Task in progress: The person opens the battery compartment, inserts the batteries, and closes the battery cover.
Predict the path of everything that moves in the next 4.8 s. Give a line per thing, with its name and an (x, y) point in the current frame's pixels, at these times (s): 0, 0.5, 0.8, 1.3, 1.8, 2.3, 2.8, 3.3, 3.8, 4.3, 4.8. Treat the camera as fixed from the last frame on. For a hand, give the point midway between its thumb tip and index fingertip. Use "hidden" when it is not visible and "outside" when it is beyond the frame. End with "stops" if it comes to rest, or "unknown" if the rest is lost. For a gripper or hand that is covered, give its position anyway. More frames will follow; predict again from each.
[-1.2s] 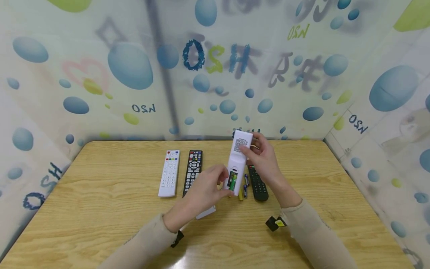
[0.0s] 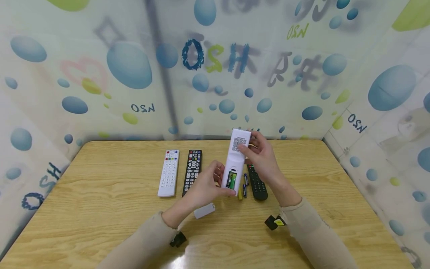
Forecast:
white battery cover: (204, 211) (204, 211) (204, 211) (204, 211) (204, 211) (208, 210) (208, 211) (209, 211) (212, 206) (216, 199) (223, 191)
left hand: (228, 182) (228, 180) (227, 180) (227, 181) (221, 183) (210, 210) (209, 211) (211, 211) (214, 203) (219, 197) (222, 186)

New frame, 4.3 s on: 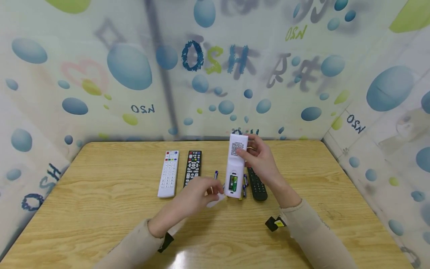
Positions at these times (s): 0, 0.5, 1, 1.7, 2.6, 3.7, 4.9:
white battery cover: (216, 200) (223, 191) (227, 188) stops
left hand: (218, 197) (222, 186) (224, 184) (227, 186) (225, 183) (222, 175) (221, 175)

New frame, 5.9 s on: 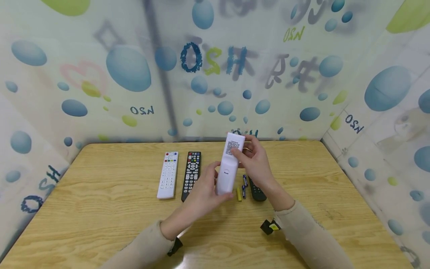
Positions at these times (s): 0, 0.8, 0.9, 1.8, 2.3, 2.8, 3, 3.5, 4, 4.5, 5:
white remote with QR code on back: (229, 165) (227, 166) (227, 166) (228, 166) (230, 165) (236, 164) (240, 163) (247, 164) (259, 165) (266, 167) (273, 172)
left hand: (223, 178) (222, 178) (223, 178) (224, 176) (225, 178) (224, 184) (224, 187) (223, 194) (222, 199) (222, 201) (222, 203)
right hand: (232, 143) (229, 145) (229, 146) (225, 149) (227, 148) (233, 146) (236, 146) (242, 147) (251, 148) (257, 151) (262, 156)

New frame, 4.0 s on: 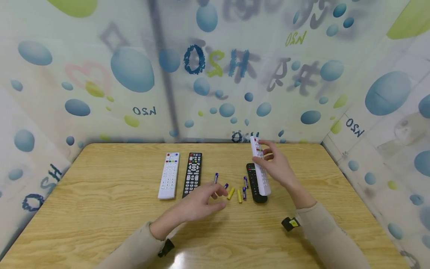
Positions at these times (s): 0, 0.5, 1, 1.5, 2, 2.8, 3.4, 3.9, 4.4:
white remote with QR code on back: (260, 167) (267, 169) (274, 174) (277, 176) stops
rounded black remote: (255, 184) (255, 184) (255, 184) (255, 184) (255, 184) (255, 184) (256, 185) (255, 182) (247, 180)
right hand: (252, 150) (258, 153) (263, 158) (265, 162) (265, 164) (246, 167) (246, 167) (245, 163) (237, 159)

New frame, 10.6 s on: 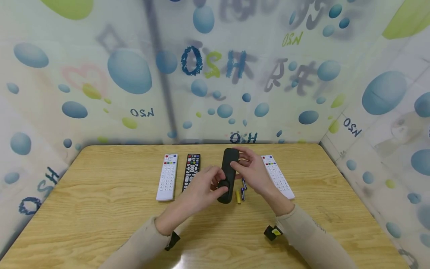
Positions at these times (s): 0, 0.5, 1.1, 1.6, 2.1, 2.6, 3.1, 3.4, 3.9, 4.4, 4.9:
rounded black remote: (228, 176) (228, 176) (229, 175) (235, 171) (238, 169) stops
black battery cover: (225, 191) (225, 191) (226, 192) (216, 207) (209, 218) stops
left hand: (222, 185) (222, 184) (223, 186) (217, 202) (212, 212) (212, 211) (212, 211) (215, 204) (220, 192) (222, 187) (223, 188)
right hand: (228, 155) (229, 155) (230, 154) (235, 152) (238, 150) stops

